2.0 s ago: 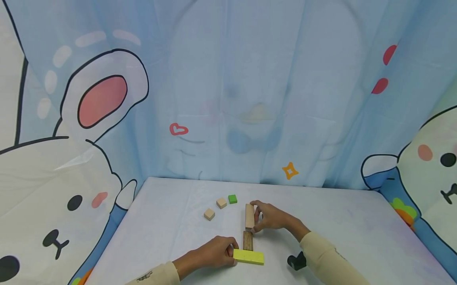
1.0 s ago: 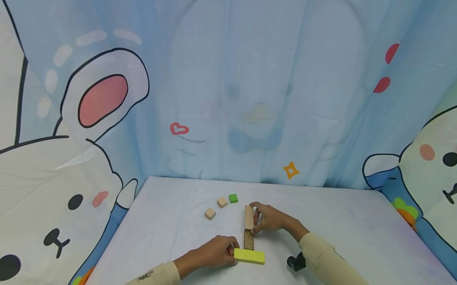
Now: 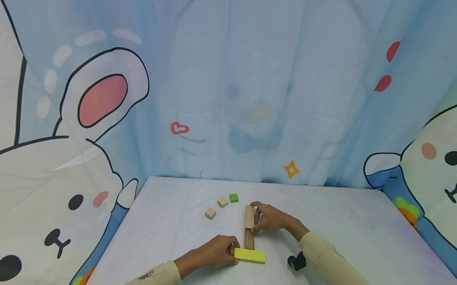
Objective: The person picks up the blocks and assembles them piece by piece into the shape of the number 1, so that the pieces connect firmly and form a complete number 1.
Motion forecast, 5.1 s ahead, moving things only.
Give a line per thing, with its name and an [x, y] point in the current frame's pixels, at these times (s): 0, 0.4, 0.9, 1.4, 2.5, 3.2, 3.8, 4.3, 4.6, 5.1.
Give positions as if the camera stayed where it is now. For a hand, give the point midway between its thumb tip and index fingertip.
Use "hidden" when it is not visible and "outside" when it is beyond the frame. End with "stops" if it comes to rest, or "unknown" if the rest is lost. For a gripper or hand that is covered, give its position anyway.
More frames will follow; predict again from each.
right hand: [262, 215] [262, 215] [262, 216] [261, 216] [262, 216] [262, 215] [261, 214] [261, 212] [262, 207] [259, 199]

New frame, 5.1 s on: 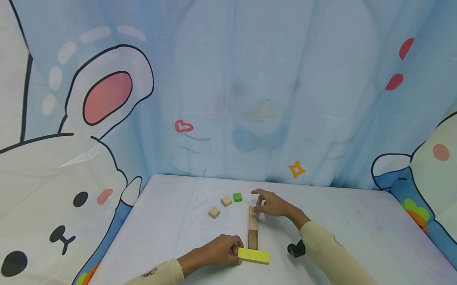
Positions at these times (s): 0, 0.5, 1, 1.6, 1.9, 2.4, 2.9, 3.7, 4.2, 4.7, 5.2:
right hand: [263, 199] [258, 194] [256, 194] [254, 194] stops

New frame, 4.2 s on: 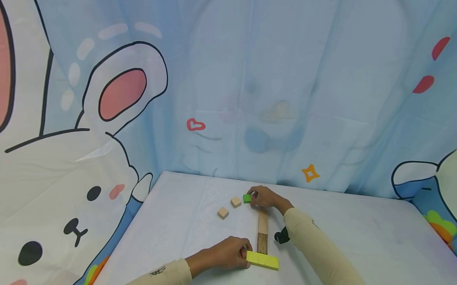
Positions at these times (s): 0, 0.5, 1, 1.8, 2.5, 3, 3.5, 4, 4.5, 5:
small green block: [247, 199] [248, 198] [248, 199] [250, 199] [254, 201] [256, 200] [261, 201] [263, 201] stops
right hand: [261, 198] [262, 198] [262, 198] [264, 199] [267, 201] [270, 200] [275, 200] [277, 201] stops

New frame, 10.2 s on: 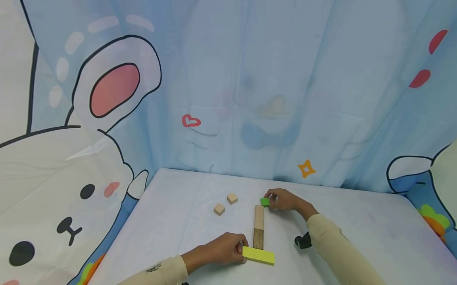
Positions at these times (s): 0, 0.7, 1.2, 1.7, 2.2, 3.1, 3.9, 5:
left hand: [258, 251] [259, 251] [258, 251] [258, 250] [254, 239] [251, 216] [246, 202] [243, 196]

